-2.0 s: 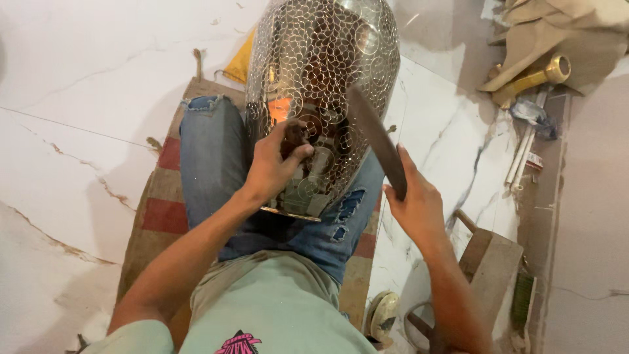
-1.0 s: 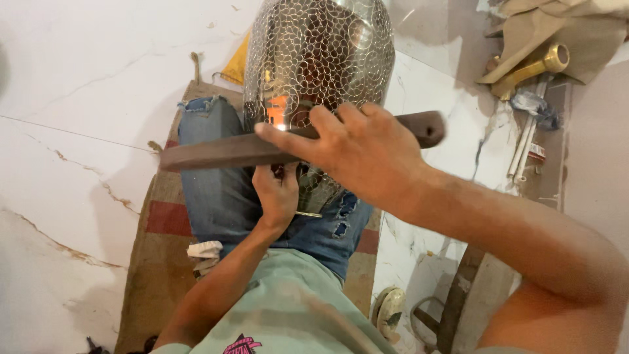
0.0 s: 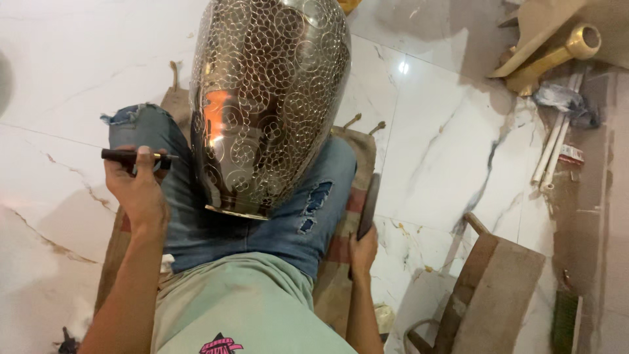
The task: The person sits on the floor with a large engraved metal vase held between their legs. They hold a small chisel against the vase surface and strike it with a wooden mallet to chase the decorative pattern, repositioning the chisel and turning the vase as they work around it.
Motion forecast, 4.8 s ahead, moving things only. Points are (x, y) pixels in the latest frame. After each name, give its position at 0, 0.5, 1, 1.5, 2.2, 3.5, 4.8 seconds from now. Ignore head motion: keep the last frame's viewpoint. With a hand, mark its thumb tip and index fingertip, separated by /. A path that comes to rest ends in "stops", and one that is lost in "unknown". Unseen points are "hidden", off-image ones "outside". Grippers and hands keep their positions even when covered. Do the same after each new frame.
small dark chisel: (136, 157) (101, 177) (146, 140) (170, 135) (147, 119) (298, 181) (253, 145)
flat dark wooden mallet: (367, 216) (350, 222) (343, 246) (346, 251) (370, 227) (334, 212) (313, 131)
left hand: (146, 150)/(132, 151) (107, 160)/(91, 163) (153, 118)/(141, 120) (184, 119)/(173, 116) (159, 107)/(150, 105) (284, 187)/(299, 184) (263, 152)/(261, 136)
right hand: (352, 225)/(373, 209) (334, 229)/(362, 211) (326, 252)/(358, 235) (338, 247)/(358, 251) (351, 239)/(374, 227) (324, 229)/(347, 223) (335, 155)/(289, 92)

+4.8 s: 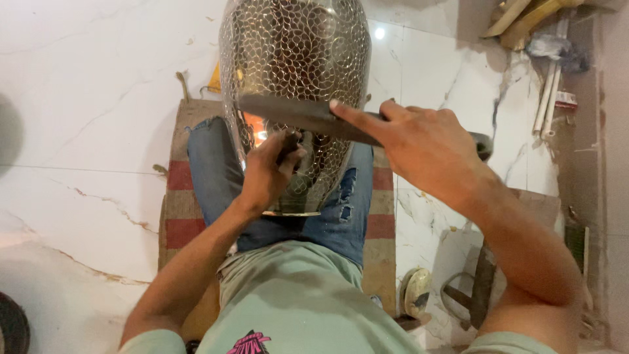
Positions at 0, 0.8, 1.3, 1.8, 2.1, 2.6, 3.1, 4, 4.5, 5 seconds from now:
small dark chisel: (289, 146) (332, 176) (338, 157) (336, 159) (315, 142) (276, 154) (286, 145) (332, 169) (337, 147) (338, 159)
flat dark wooden mallet: (362, 125) (383, 209) (370, 185) (412, 192) (385, 137) (356, 122) (350, 121) (399, 198) (359, 179) (368, 181)
left hand: (300, 151)/(296, 135) (314, 184)/(333, 180) (326, 172)/(338, 161) (328, 173)/(347, 159) (315, 156)/(322, 133) (290, 155)/(278, 141) (295, 148)/(291, 134) (320, 181)/(339, 172) (328, 163)/(349, 145) (328, 173)/(342, 163)
right hand: (382, 144)/(338, 92) (353, 225)/(380, 210) (352, 222)/(380, 187) (364, 213)/(395, 186) (385, 178)/(407, 132) (387, 147)/(340, 96) (374, 137)/(322, 92) (359, 213)/(391, 197) (351, 213)/(384, 180) (365, 205)/(403, 183)

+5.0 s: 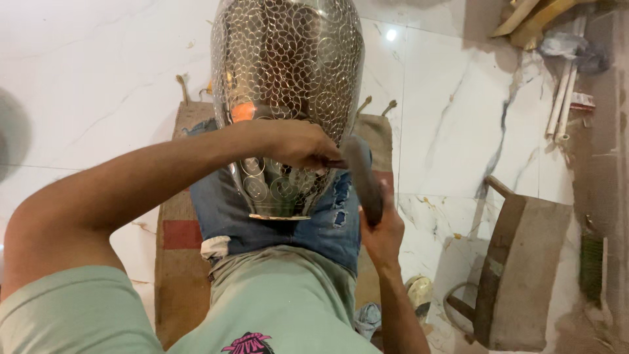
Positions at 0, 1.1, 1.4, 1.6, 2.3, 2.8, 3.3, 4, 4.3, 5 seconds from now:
small dark chisel: (332, 162) (267, 155) (266, 158) (276, 145) (320, 156) (321, 132) (334, 152) (282, 139) (270, 158) (276, 149)
flat dark wooden mallet: (366, 185) (355, 125) (283, 124) (301, 100) (418, 158) (382, 168) (418, 193) (318, 85) (350, 130) (326, 118)
left hand: (321, 176)/(337, 166) (284, 156)/(271, 146) (279, 152)/(270, 139) (288, 146)/(281, 129) (315, 170)/(331, 155) (326, 150)/(330, 134) (324, 165)/(340, 155) (295, 144)/(286, 126) (287, 153)/(275, 147) (289, 143)/(282, 135)
right hand: (362, 209)/(401, 187) (374, 136)/(314, 102) (333, 148)/(276, 99) (352, 140)/(319, 74) (376, 185)/(416, 159) (362, 206)/(389, 175) (373, 202)/(404, 191) (362, 125)/(340, 61) (373, 148)/(298, 111) (358, 128)/(292, 104)

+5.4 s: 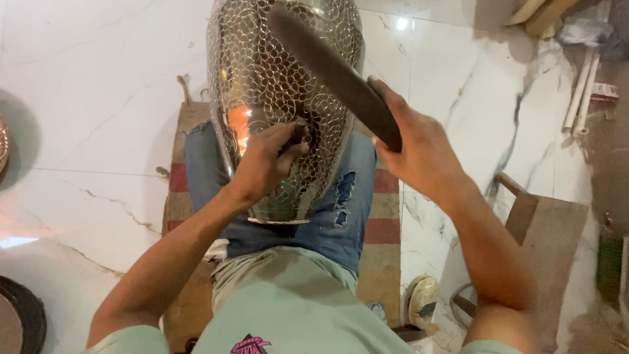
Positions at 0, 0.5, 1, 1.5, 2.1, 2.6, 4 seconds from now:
small dark chisel: (294, 136) (311, 151) (327, 143) (324, 135) (270, 159) (267, 159) (287, 138)
flat dark wooden mallet: (344, 84) (353, 126) (368, 173) (370, 141) (309, 122) (368, 126) (363, 124)
left hand: (304, 149)/(304, 131) (315, 164)/(323, 146) (320, 160)/(335, 142) (324, 153)/(333, 137) (286, 153)/(275, 145) (281, 149)/(272, 147) (296, 144)/(297, 132)
right hand: (373, 135)/(375, 67) (368, 170)/(382, 121) (360, 214)/(389, 176) (392, 179)/(394, 139) (343, 130)/(259, 106) (376, 131)/(310, 96) (390, 137)/(331, 98)

